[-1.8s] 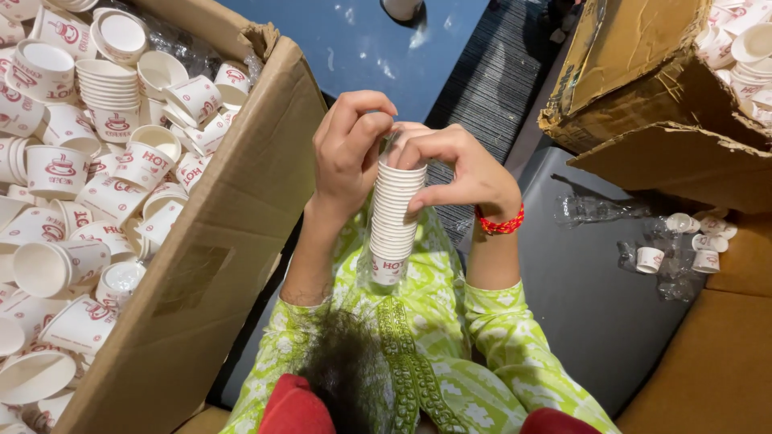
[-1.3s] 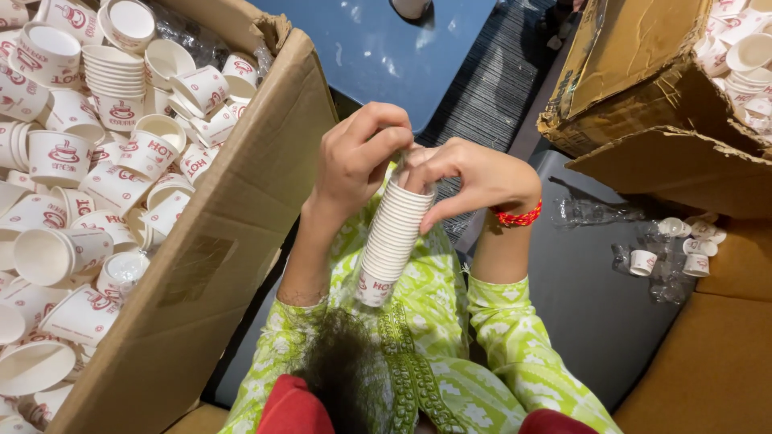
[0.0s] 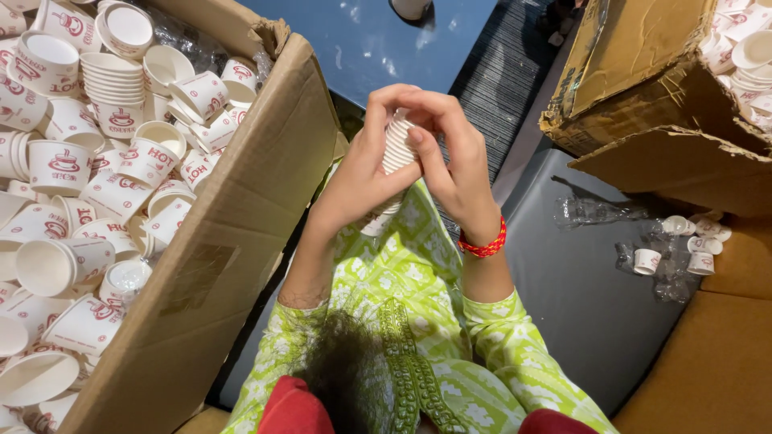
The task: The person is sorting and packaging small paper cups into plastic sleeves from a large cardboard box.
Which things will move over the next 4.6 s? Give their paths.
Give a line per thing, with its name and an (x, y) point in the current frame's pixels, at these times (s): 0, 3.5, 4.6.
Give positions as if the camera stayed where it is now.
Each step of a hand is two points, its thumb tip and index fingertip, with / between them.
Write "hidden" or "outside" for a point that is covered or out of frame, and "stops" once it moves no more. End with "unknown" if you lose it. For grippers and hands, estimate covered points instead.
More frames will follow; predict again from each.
left hand: (425, 157)/(407, 95) outside (92, 238)/(20, 202)

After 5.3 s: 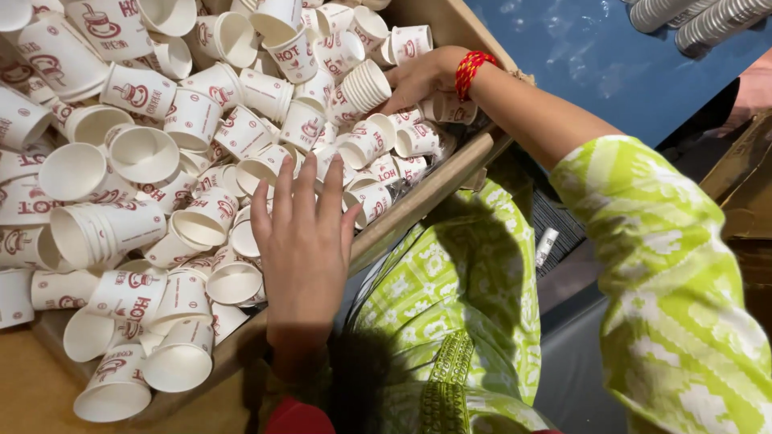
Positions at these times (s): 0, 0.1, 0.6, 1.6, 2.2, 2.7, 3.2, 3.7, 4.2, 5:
stack of nested paper cups: (361, 90) (350, 90) (293, 137) (322, 160) (424, 234) (589, 236) (575, 215) (606, 179) (618, 141) (615, 116)
handful of loose paper cups: hidden hidden hidden hidden (459, 170) (643, 226) (643, 205) (658, 184) (671, 157) (646, 161)
bundle of printed clear plastic sleeves: hidden hidden (350, 76) (406, 73) stops
left hand: (357, 208)/(332, 160) (363, 210)/(341, 158) (358, 200)/(320, 129) (368, 216)/(301, 150) (474, 300)/(369, 184) (599, 249)/(579, 193) (578, 220)/(560, 177) (621, 192)/(582, 147) (637, 157)/(590, 108) (624, 137)/(597, 96)
right hand: (373, 122)/(370, 92) (368, 127)/(360, 108) (375, 90)/(344, 69) (319, 187)/(280, 123) (428, 273)/(418, 210) (584, 253)/(612, 227) (598, 212)/(636, 202) (661, 174)/(718, 179) (678, 151)/(729, 151) (628, 159)/(684, 144)

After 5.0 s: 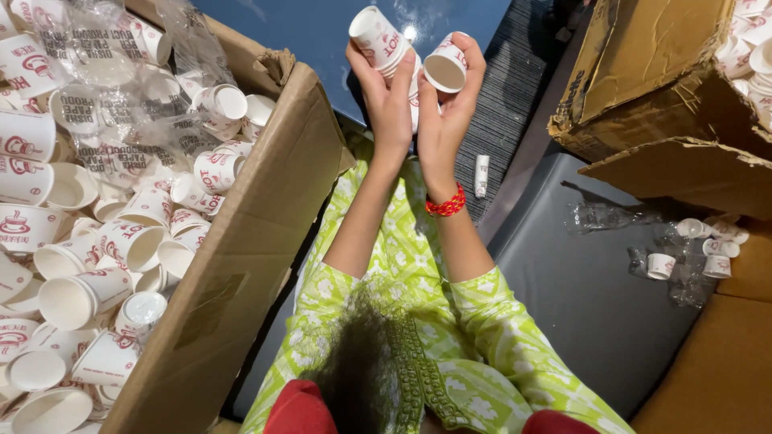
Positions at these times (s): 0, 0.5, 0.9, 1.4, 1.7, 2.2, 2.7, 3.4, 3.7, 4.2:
stack of nested paper cups: (382, 42) (436, 79) (451, 99) (451, 99) (451, 99) (465, 89) (412, 95) (408, 95) (399, 98) (399, 98)
handful of loose paper cups: (439, 72) (486, 116) (497, 140) (477, 138) (472, 145) (534, 146) (420, 88) hidden hidden hidden
handful of loose paper cups: hidden hidden hidden hidden hidden hidden hidden (91, 294) (24, 324) (219, 189)
left hand: (411, 57)/(367, 27) (456, 98)/(427, 49) (469, 130)/(436, 58) (454, 176)/(449, 132) (459, 167)/(440, 127) (490, 90)/(478, 54) (428, 101)/(403, 52) (333, 123)/(300, 85) (341, 134)/(311, 95) (297, 211)/(281, 163)
right hand: (424, 77)/(459, 40) (477, 103)/(524, 91) (503, 120)/(519, 113) (475, 133)/(517, 108) (515, 159)/(517, 127) (530, 155)/(580, 139) (399, 98)/(423, 62) (157, 294)/(85, 270) (109, 296)/(42, 268) (242, 248)/(235, 178)

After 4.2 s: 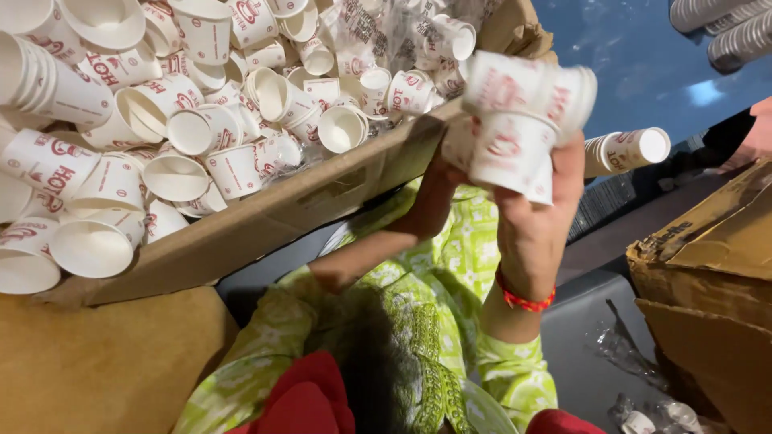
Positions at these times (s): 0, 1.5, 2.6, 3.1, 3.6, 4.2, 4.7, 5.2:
stack of nested paper cups: (618, 152) (618, 152) (712, 147) (659, 131) stops
handful of loose paper cups: (519, 123) (622, 255) (607, 270) (603, 256) (573, 246) (662, 214) outside (714, 105)
left hand: (479, 176)/(488, 129) (703, 191)/(709, 136) (750, 175)/outside (598, 272)/(611, 238) (568, 226)/(588, 204) (529, 188)/(540, 179) (517, 221)/(523, 220) (511, 230)/(515, 229)
right hand: (494, 180)/(530, 123) (633, 270)/(647, 242) (650, 273)/(612, 231) (643, 260)/(607, 238) (610, 253)/(571, 208) (650, 212)/(683, 192) outside (674, 124)/(718, 82)

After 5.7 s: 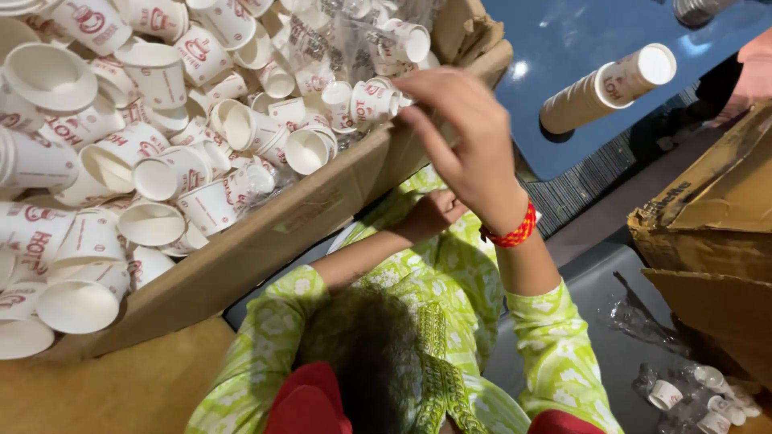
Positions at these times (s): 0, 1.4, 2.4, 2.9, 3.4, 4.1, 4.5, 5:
stack of nested paper cups: (600, 93) (600, 93) (614, 70) (601, 55) (619, 75) stops
white paper cup with red print: hidden (523, 154) (641, 53) hidden hidden hidden hidden hidden
small paper cup printed HOT: hidden (523, 230) (369, 103) hidden hidden hidden hidden hidden
clear plastic sleeve: hidden hidden hidden outside (656, 164) (497, 242) (479, 278) (760, 118)
left hand: (468, 207)/(465, 208) (528, 160)/(519, 116) (626, 94)/(618, 42) (615, 97)/(597, 33) (550, 126)/(530, 69) (532, 190)/(533, 171) (525, 190)/(520, 187) (635, 45)/(635, 59)
right hand: (411, 113)/(409, 79) (521, 224)/(532, 201) (414, 164)/(437, 91) (471, 13)/outside (637, 237)/(692, 224) (554, 189)/(543, 178) (533, 217)/(529, 203) (671, 107)/(674, 93)

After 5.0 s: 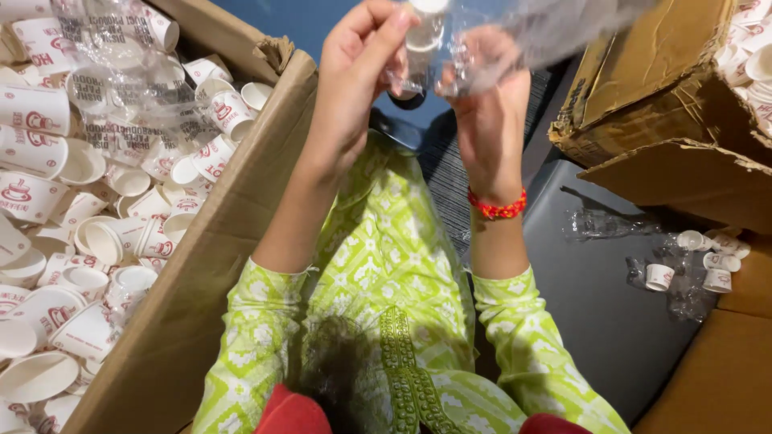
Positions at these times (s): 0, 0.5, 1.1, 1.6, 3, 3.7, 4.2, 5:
stack of nested paper cups: (420, 46) (419, 44) (419, 163) (370, 212) (386, 223) (408, 131) (421, 54) hidden
clear plastic sleeve: (543, 36) (419, 16) (423, 188) (368, 224) (382, 240) (421, 126) (425, 42) hidden
left hand: (404, 25)/(416, 34) (393, 23)/(394, 35) (391, 81)/(390, 85) (371, 138)/(376, 133) (423, 197)/(406, 144) (364, 133)/(369, 123) (392, 172)/(377, 129) (170, 213)/(159, 176)
right hand: (467, 62)/(464, 48) (454, 24)/(452, 32) (440, 90)/(439, 89) (390, 184)/(392, 155) (414, 179)/(410, 153) (373, 150)/(390, 118) (398, 78)/(426, 53) outside

